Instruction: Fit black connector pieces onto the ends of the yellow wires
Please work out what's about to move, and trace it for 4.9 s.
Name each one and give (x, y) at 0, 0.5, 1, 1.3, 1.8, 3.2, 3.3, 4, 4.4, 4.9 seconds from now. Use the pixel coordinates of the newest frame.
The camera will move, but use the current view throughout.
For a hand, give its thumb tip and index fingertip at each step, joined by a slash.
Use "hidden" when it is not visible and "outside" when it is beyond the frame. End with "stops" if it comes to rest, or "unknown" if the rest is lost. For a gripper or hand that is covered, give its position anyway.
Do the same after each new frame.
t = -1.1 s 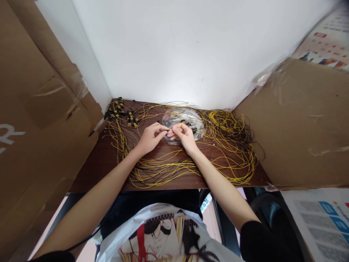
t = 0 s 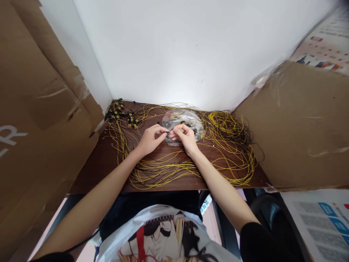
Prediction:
right hand: (174, 128)/(175, 129) (172, 130)/(174, 131) (169, 134)/(171, 131) (171, 131)/(173, 131) (168, 134)/(170, 131) (171, 130)/(173, 130) stops

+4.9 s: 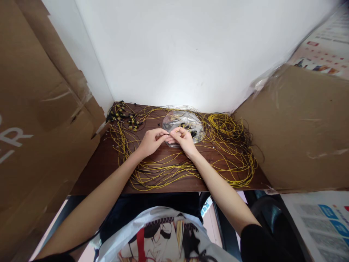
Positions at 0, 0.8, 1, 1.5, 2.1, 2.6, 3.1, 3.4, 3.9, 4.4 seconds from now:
left hand: (168, 136)/(169, 136) (168, 137)/(169, 136) (168, 136)/(169, 136) (168, 137)/(170, 135) (168, 137)/(170, 136) (168, 137)/(169, 137) (167, 138)/(168, 141) (167, 137)/(163, 144) (168, 136)/(165, 138) (168, 137)/(167, 137)

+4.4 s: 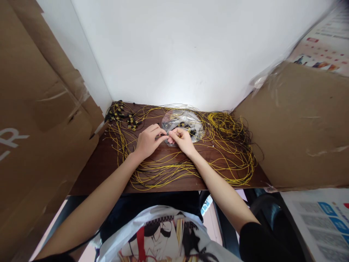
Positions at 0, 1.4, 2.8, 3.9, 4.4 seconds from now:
left hand: (168, 136)/(166, 136) (165, 135)/(166, 136) (166, 137)/(167, 137) (164, 132)/(164, 133) (163, 134)/(159, 141)
right hand: (169, 131)/(170, 137) (174, 131)/(174, 133) (169, 137)/(167, 137) (167, 138)/(166, 140) (170, 133)/(170, 136)

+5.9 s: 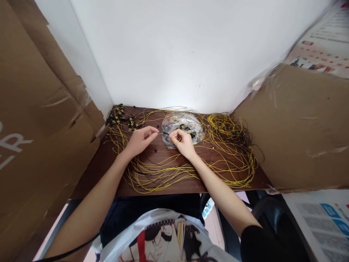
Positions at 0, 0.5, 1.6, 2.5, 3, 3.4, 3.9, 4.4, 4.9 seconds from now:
left hand: (157, 135)/(158, 134) (162, 139)/(164, 136) stops

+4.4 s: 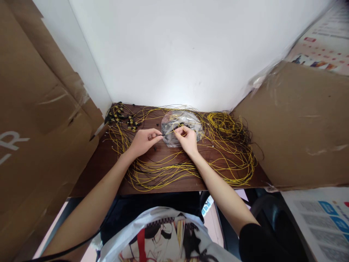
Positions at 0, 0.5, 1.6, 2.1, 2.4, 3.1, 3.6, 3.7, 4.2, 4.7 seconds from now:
right hand: (176, 132)/(175, 134) (168, 136)/(166, 134) (174, 131)/(174, 133) (167, 137)/(167, 137) (169, 134)/(169, 136) (167, 137)/(167, 138) (170, 136)/(170, 137) (171, 136)/(170, 137) stops

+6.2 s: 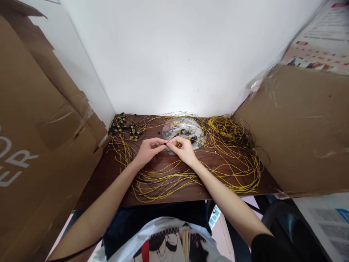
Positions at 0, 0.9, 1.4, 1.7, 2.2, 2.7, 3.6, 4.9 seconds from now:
yellow and black wire pair: (169, 143) (169, 143) (169, 144) (169, 144) (174, 138) (176, 134) (160, 145) (163, 148)
small black connector piece: (165, 143) (166, 144) (166, 145) (166, 144) (166, 143) (155, 134) (156, 136) (161, 140)
left hand: (167, 147)/(168, 144) (167, 147)/(168, 143) (167, 147)/(169, 144) (168, 148)/(169, 144) (165, 146)/(167, 143) (156, 136)/(156, 133) (157, 137)/(157, 134) (163, 141)/(163, 137)
right hand: (167, 144)/(168, 145) (168, 147)/(168, 148) (167, 145)/(168, 147) (167, 145)/(167, 147) (184, 132)/(187, 125) (206, 124)/(219, 118) (195, 127)/(190, 132) (193, 135)/(188, 135)

